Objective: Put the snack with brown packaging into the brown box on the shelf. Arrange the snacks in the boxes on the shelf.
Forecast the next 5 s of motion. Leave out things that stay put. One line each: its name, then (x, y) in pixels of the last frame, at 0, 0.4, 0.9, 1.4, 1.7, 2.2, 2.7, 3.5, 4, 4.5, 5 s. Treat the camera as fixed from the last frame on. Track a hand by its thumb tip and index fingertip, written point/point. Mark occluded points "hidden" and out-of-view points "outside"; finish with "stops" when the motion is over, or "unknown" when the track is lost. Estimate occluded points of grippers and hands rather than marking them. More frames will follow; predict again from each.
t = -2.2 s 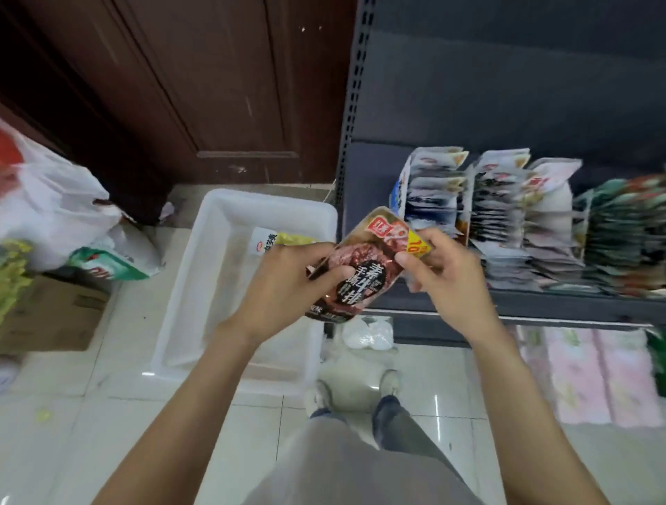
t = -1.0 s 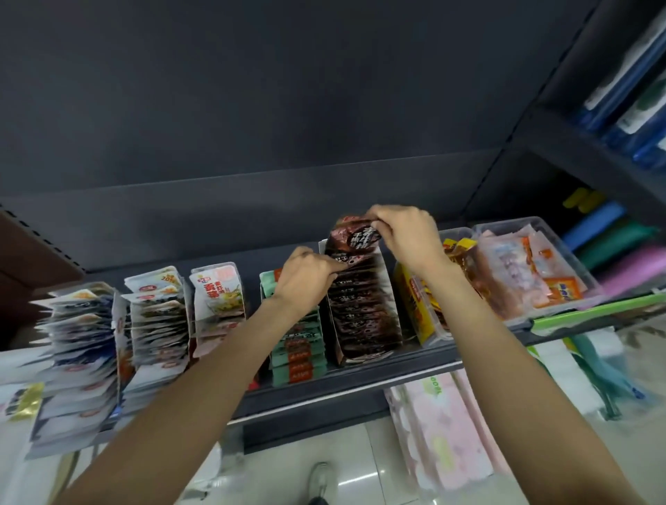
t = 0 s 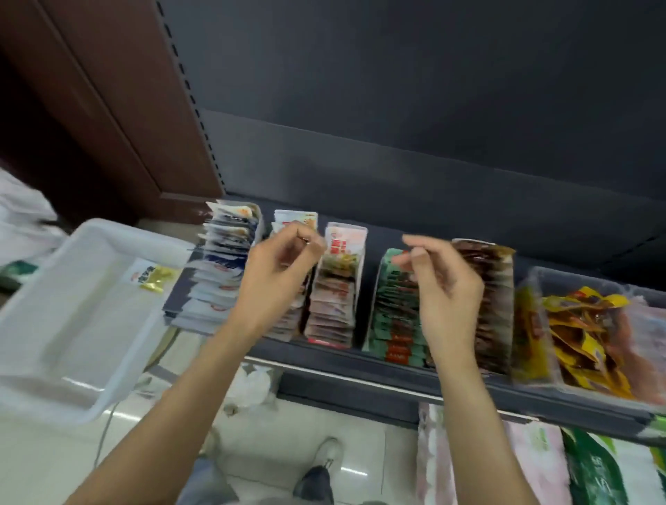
yellow and white snack packet: (152, 276) (152, 276) (151, 275) (111, 281) (81, 280) (218, 268) (347, 197) (294, 234) hidden hidden hidden
box of brown snack packets: (489, 304) (489, 304) (489, 304) (489, 304) (489, 304) (489, 304) (489, 304) (489, 304) (489, 304) (489, 304) (468, 308)
left hand: (323, 241)/(324, 255) (52, 280)/(54, 278) (101, 296)/(106, 287) (89, 296)/(101, 283) (62, 290)/(68, 282) (133, 219)/(146, 202) (290, 250)/(295, 231) (272, 247)/(289, 249) (303, 230)/(313, 221) (470, 283)/(478, 251) (467, 251)/(467, 244)
right hand: (417, 248)/(404, 240) (101, 305)/(81, 299) (142, 291)/(151, 272) (117, 282)/(124, 274) (86, 274)/(93, 253) (227, 285)/(226, 276) (376, 202)/(377, 192) (298, 223)/(296, 224) (382, 259)/(380, 243) (525, 306)/(536, 275) (495, 273)/(492, 248)

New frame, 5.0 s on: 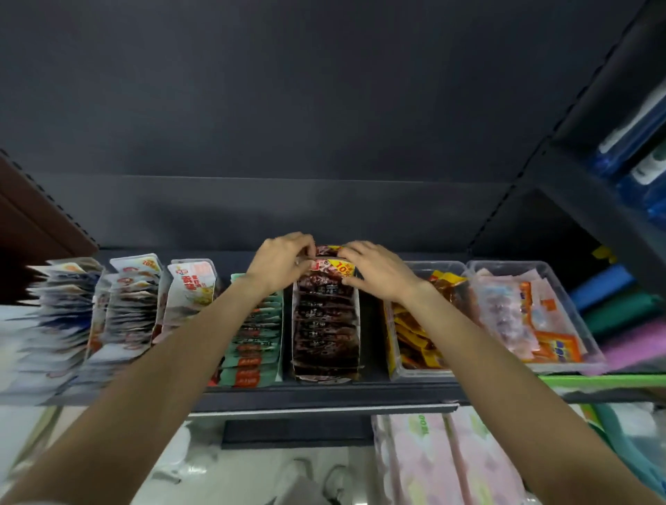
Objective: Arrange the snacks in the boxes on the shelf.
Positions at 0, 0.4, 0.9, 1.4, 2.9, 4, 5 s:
left hand: (311, 261)/(310, 254) (328, 329)/(328, 283) (326, 298)/(334, 288) (322, 281)/(334, 265) (315, 308)/(311, 294) (323, 323)/(293, 301) (327, 298)/(302, 265)
right hand: (343, 276)/(339, 254) (343, 252)/(343, 253) (343, 264)/(341, 251) (331, 351)/(322, 302) (337, 338)/(330, 317) (343, 315)/(361, 282) (345, 281)/(353, 252)

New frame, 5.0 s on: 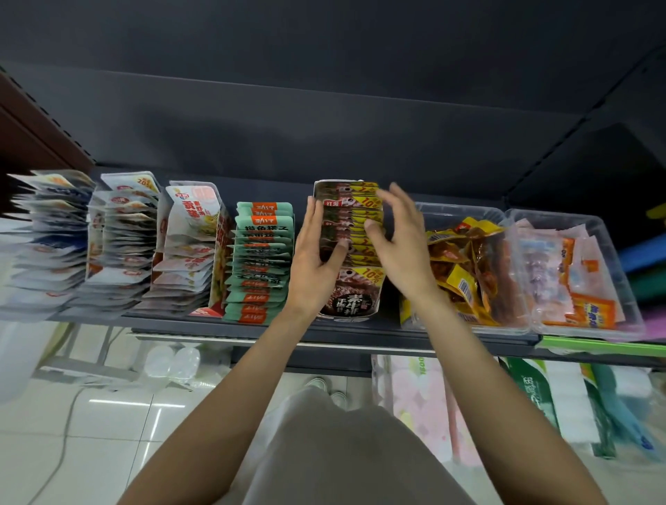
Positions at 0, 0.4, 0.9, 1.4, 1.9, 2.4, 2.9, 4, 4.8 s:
box of brown snack packets: (349, 250) (350, 251) (353, 253) (347, 250) (347, 247) (347, 245) (347, 251) (369, 250) (369, 250)
left hand: (344, 239)/(317, 198) (348, 224)/(314, 186) (353, 227)/(317, 185) (342, 210)/(317, 181) (372, 296)/(326, 227) (357, 281)/(310, 220) (335, 217)/(307, 191) (225, 264)/(220, 252) (257, 268)/(269, 242)
right hand: (366, 220)/(378, 187) (348, 194)/(349, 182) (345, 192)/(340, 192) (357, 209)/(382, 183) (369, 231)/(380, 214) (356, 266)/(390, 218) (363, 221)/(391, 183) (282, 254)/(278, 200) (264, 220)/(260, 207)

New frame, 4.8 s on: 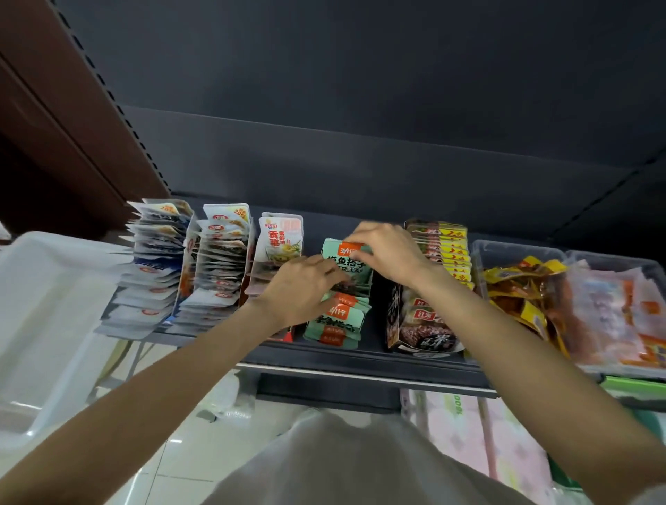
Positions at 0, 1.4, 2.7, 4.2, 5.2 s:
box of green snack packets: (341, 292) (341, 286) (347, 278) (352, 288) (350, 290)
left hand: (341, 296)/(351, 272) (331, 286)/(335, 288) (330, 263)/(324, 242) (330, 282)/(320, 258) (352, 327)/(320, 279)
right hand: (347, 251)/(340, 238) (350, 281)/(343, 241) (339, 285)/(376, 251) (365, 286)/(387, 255) (347, 262)/(352, 227)

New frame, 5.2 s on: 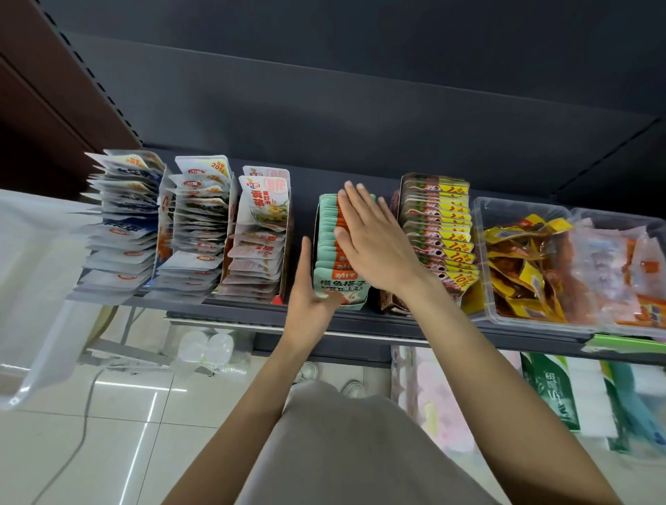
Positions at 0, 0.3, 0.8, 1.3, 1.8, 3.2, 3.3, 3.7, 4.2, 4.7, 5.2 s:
box of green snack packets: (341, 252) (342, 249) (347, 247) (357, 245) stops
box of pink and white snack packets: (257, 236) (257, 236) (257, 236) (257, 236) (246, 242) (255, 245) (254, 242) (255, 245) (251, 233) (272, 230) (278, 228)
left hand: (344, 291)/(310, 240) (350, 280)/(319, 225) (350, 282)/(315, 221) (235, 255)/(230, 220) (245, 242)/(240, 228) (229, 214)/(247, 206) (224, 213)/(257, 207) (255, 232)/(267, 199) (256, 228)/(240, 203) (275, 219)/(260, 196) (268, 196)/(263, 173)
right hand: (338, 222)/(344, 183) (340, 226)/(351, 189) (345, 214)/(350, 176) (270, 210)/(267, 146) (259, 254)/(264, 192) (268, 182)/(260, 184) (269, 180)/(259, 183) (273, 188)/(262, 193) (278, 228)/(296, 201) (291, 225)/(295, 202) (287, 204)/(309, 175)

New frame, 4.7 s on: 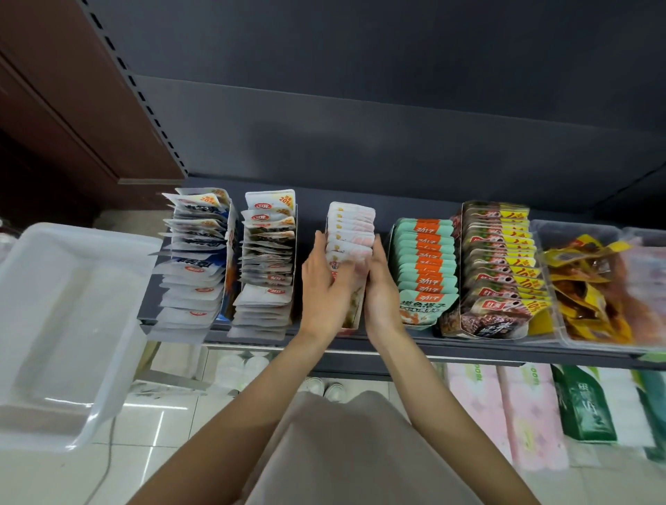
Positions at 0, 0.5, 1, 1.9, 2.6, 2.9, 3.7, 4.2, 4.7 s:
left hand: (352, 252)/(327, 227) (335, 228)/(326, 205) (336, 216)/(327, 192) (330, 255)/(328, 233) (335, 253)/(324, 229) (334, 235)/(327, 209) (340, 225)/(326, 204) (351, 227)/(338, 200) (245, 257)/(237, 225)
right hand: (360, 255)/(359, 232) (355, 235)/(372, 205) (356, 222)/(377, 188) (353, 274)/(360, 244) (343, 271)/(371, 227) (349, 251)/(379, 206) (345, 240)/(375, 199) (344, 247)/(367, 199) (267, 234)/(262, 167)

